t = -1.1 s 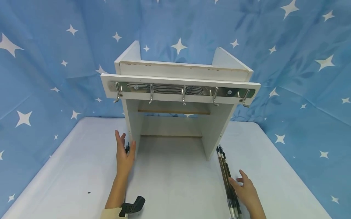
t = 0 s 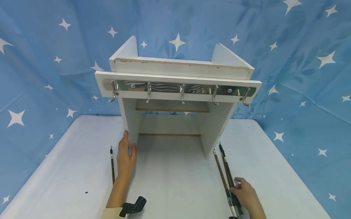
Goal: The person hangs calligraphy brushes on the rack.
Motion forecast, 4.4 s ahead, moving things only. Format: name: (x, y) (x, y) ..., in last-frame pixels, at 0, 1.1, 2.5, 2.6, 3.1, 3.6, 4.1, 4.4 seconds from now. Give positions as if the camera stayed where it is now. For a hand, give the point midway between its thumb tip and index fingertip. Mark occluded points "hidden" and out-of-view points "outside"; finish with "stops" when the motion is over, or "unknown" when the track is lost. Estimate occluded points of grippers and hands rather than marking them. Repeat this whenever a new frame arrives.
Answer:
black-handled calligraphy brush: (229, 176) (234, 170) (242, 152) stops
right hand: (236, 185) (240, 175) (244, 162) (245, 162) (246, 160) stops

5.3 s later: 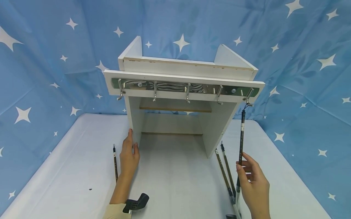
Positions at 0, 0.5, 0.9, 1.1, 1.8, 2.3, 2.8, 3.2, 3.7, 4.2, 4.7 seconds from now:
black-handled calligraphy brush: (241, 152) (237, 149) (233, 147) (231, 147) (232, 146) (231, 145) (229, 132) stops
brown-handled calligraphy brush: (227, 182) (227, 182) (227, 182) (227, 182) (227, 182) (227, 182) (227, 182) (227, 182) (224, 182) (226, 170) (233, 157)
right hand: (243, 159) (238, 158) (232, 160) (231, 161) (231, 162) (231, 162) (231, 173) (230, 178) (227, 181) (230, 172) (237, 163)

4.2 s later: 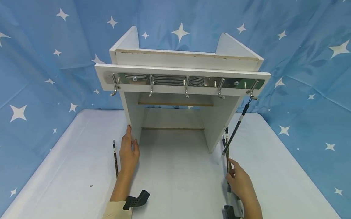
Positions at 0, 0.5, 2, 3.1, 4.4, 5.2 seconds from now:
brown-handled calligraphy brush: (228, 166) (235, 153) (230, 144) (214, 143) (209, 140) (199, 126)
right hand: (233, 168) (239, 159) (230, 159) (221, 159) (214, 161) (229, 164)

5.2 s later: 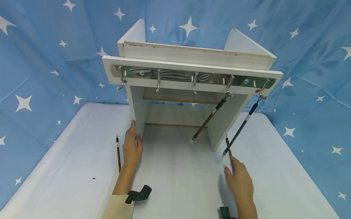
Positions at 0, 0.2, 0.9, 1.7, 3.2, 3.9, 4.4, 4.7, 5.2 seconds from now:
olive-brown calligraphy brush: (235, 170) (235, 170) (235, 170) (246, 150) (204, 142) (195, 141) stops
right hand: (232, 164) (237, 169) (242, 180) (247, 161) (209, 164) (202, 164) (202, 164) stops

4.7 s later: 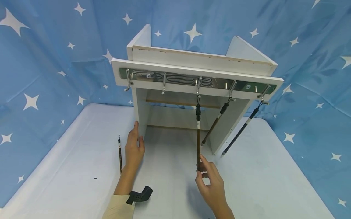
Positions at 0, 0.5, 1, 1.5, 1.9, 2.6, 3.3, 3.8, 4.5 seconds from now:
olive-brown calligraphy brush: (199, 143) (197, 141) (195, 123) stops
reddish-brown calligraphy brush: (121, 167) (121, 167) (121, 167) (121, 167) (121, 167) (121, 167) (121, 167) (120, 169) (121, 147)
left hand: (141, 130) (141, 130) (141, 130) (141, 130) (141, 130) (136, 126) (121, 148) (124, 153) (123, 132)
right hand: (202, 166) (201, 165) (224, 156) (254, 144) (229, 140) (227, 141) stops

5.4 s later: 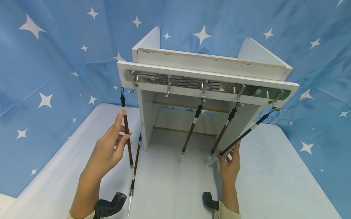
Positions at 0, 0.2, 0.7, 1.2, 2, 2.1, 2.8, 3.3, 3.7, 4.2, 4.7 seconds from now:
reddish-brown calligraphy brush: (127, 133) (127, 133) (130, 135) (131, 135) (131, 134) (131, 134) (131, 131) (133, 130) (134, 127) (135, 125) (137, 122)
left hand: (128, 125) (127, 126) (130, 129) (130, 129) (130, 127) (130, 126) (131, 126) (133, 125) (135, 124) (137, 124) (138, 124)

